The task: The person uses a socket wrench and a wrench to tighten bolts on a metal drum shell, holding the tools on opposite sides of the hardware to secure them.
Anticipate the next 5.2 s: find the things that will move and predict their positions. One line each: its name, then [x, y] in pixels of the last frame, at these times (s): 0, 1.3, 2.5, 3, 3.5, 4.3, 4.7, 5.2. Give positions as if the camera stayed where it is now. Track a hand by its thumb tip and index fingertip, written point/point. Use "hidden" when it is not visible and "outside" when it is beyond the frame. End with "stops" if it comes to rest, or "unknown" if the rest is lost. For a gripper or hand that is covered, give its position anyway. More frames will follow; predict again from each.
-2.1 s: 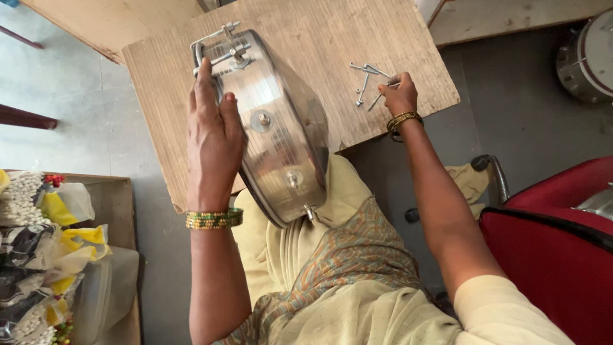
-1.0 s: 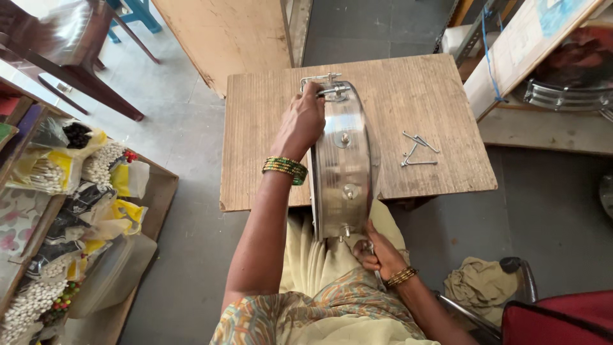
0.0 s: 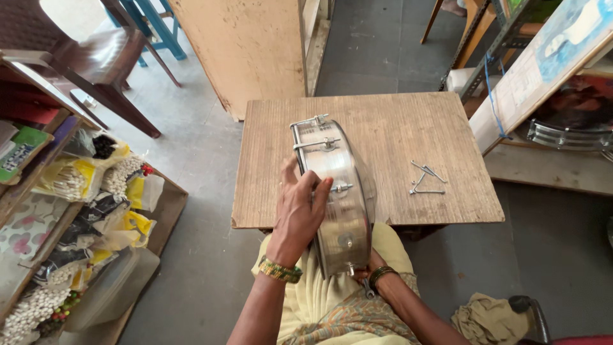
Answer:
metal drum shell: [339, 196] [352, 194] [356, 184] [354, 184] [351, 179] [354, 185] [356, 180] [360, 188]
small steel wrench: [369, 289] [411, 188] [376, 202] [379, 165] [368, 200] [379, 167] [414, 186] [374, 160]
left hand: [331, 179]/[318, 189] [328, 159]/[341, 133] [333, 157]/[319, 122] [334, 160]/[316, 130] [331, 147]/[314, 117] [335, 153]/[320, 122] [335, 151]/[320, 120] [339, 158]/[325, 128]
right hand: [360, 238]/[350, 248] [423, 164]/[423, 159] [375, 227]/[377, 231] [377, 135]/[371, 125] [369, 229]/[367, 227] [376, 162]/[372, 149] [431, 198]/[434, 182] [366, 149]/[360, 138]

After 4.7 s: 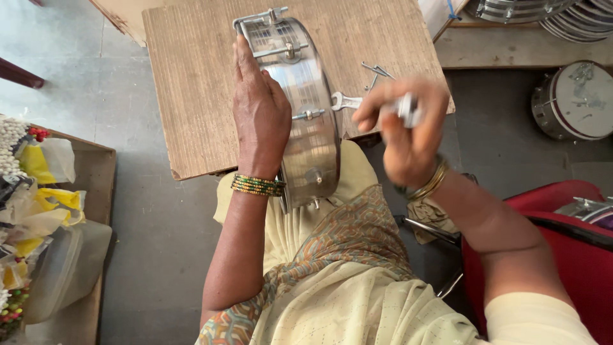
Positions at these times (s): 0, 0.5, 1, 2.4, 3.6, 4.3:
metal drum shell: [300, 110] [306, 118] [303, 117] [303, 116] [301, 123] [297, 126]
small steel wrench: [369, 103] hidden [373, 115] hidden hidden hidden
left hand: [266, 76]/[234, 36] [273, 85]/[243, 46] [268, 79]/[241, 40] [270, 80]/[242, 42] [270, 87]/[244, 46] [265, 83]/[234, 41]
right hand: [392, 114]/[393, 92] [303, 66]/[293, 52] [379, 110]/[378, 101] [305, 45]/[294, 35] [316, 51]/[305, 43] [314, 106]/[310, 96]

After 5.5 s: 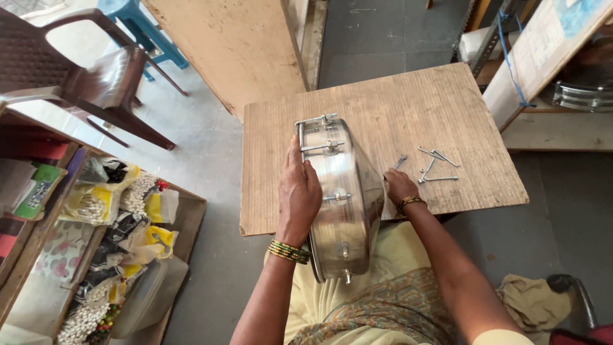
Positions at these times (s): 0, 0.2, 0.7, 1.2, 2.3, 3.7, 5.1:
small steel wrench: [398, 164] [391, 181] [391, 181] [391, 181] [391, 181] hidden hidden
left hand: [307, 163]/[294, 134] [308, 162]/[296, 134] [314, 166]/[297, 137] [320, 162]/[302, 135] stops
right hand: [390, 180]/[385, 172] [389, 168]/[391, 157] [354, 205]/[348, 188] [359, 206]/[356, 190] [348, 226]/[359, 188] [362, 199]/[354, 185] [359, 203]/[356, 189]

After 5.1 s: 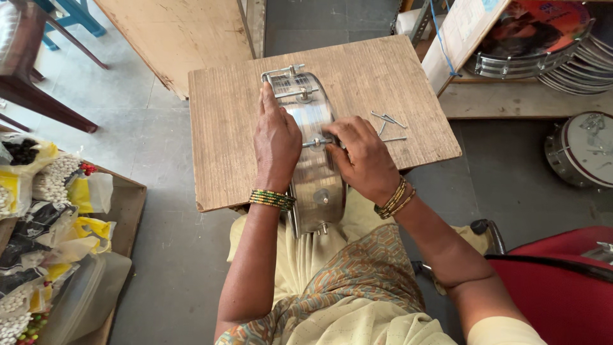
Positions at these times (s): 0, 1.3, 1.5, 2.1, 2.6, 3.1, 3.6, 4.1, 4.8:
small steel nut: hidden hidden hidden hidden hidden hidden hidden [361, 129] [378, 149]
left hand: [282, 110]/[264, 81] [283, 109]/[263, 80] [283, 111]/[263, 84] [284, 110]/[264, 83] [283, 111]/[263, 84] [284, 111]/[263, 83] [287, 110]/[267, 81] [278, 114]/[262, 82] [275, 124]/[263, 92]
right hand: [330, 145]/[326, 130] [329, 141]/[323, 127] [329, 144]/[329, 129] [332, 143]/[327, 131] [331, 144]/[326, 133] [331, 144]/[330, 134] [333, 147]/[327, 134] [357, 133]/[363, 123] [373, 131]/[381, 118]

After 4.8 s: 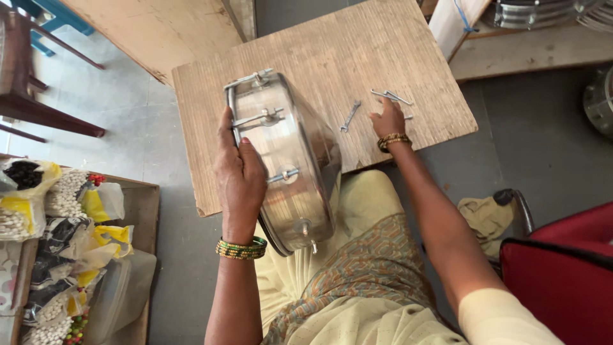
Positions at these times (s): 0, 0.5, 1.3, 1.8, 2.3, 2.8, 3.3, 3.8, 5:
metal drum shell: [285, 163] [276, 178] [272, 181] [267, 163] [272, 148] [276, 147] [268, 147] [268, 167] [303, 211]
small steel wrench: [351, 116] [351, 116] [351, 116] [351, 116] [351, 116] [360, 110] [357, 143] hidden hidden
steel hook bolt: [282, 176] [282, 176] [220, 194] [319, 158] [398, 118] [394, 106] stops
left hand: [242, 139]/[223, 105] [238, 145]/[221, 116] [204, 199]/[209, 191] [258, 179]/[227, 153] [239, 173]/[219, 143] [236, 171]/[218, 141] [234, 167]/[212, 136] [232, 182]/[207, 153] [251, 183]/[248, 174]
right hand: [369, 112]/[377, 97] [270, 193]/[261, 175] [268, 190]/[259, 156] [308, 159]/[285, 160] [385, 118]/[380, 127] [352, 135]/[349, 126] [363, 170]/[354, 164] [360, 174]/[356, 172] [315, 195]/[305, 195]

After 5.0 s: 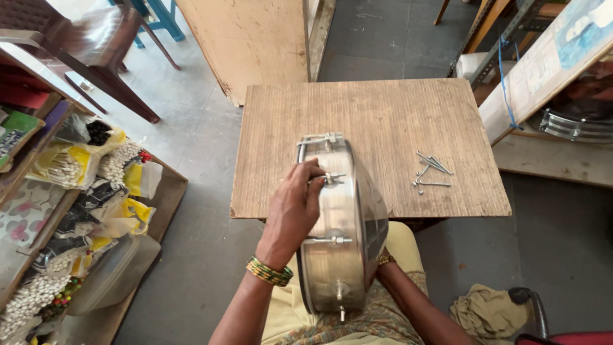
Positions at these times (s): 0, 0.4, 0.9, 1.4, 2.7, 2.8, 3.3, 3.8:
metal drum shell: [340, 225] [339, 179] [340, 160] [363, 163] [360, 161] [362, 158] [366, 166] [366, 160]
small steel wrench: hidden hidden [399, 180] [435, 170] [405, 203] [415, 170] [385, 155] [427, 185]
left hand: [320, 179]/[319, 171] [318, 152]/[318, 146] [322, 136]/[322, 115] [351, 128]/[349, 111] [341, 123]/[356, 102] [341, 124]/[357, 104] [354, 130]/[367, 110] [350, 120]/[363, 102]
right hand: [346, 217]/[335, 215] [357, 169]/[349, 162] [399, 173]/[400, 172] [449, 150]/[452, 136] [404, 193]/[411, 190] [426, 156]/[435, 138] [383, 134]/[381, 120] [432, 174]/[434, 163]

